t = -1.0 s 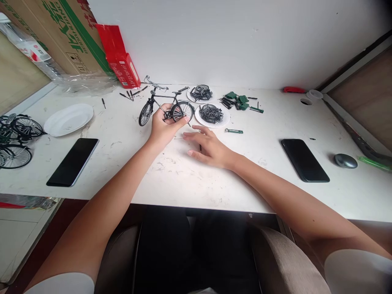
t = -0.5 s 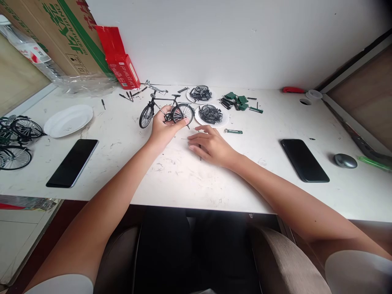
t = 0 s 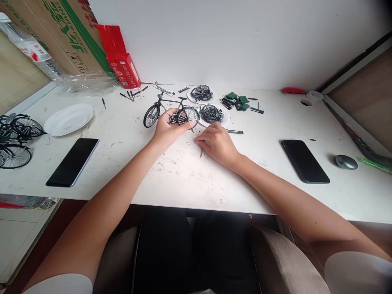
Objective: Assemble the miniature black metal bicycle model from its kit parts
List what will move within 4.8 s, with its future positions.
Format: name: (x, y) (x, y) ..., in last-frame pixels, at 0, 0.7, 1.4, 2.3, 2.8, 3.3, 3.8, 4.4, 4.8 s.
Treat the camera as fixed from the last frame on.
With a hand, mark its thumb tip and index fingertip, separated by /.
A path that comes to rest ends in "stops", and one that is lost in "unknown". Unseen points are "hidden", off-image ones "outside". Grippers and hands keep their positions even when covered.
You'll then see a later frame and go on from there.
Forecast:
right hand: (198, 140)/(195, 142) (200, 137)/(198, 138) (215, 123)/(205, 125) (208, 130)/(197, 131) (203, 130)/(202, 132) (203, 129)/(206, 130) (207, 123)/(208, 126) stops

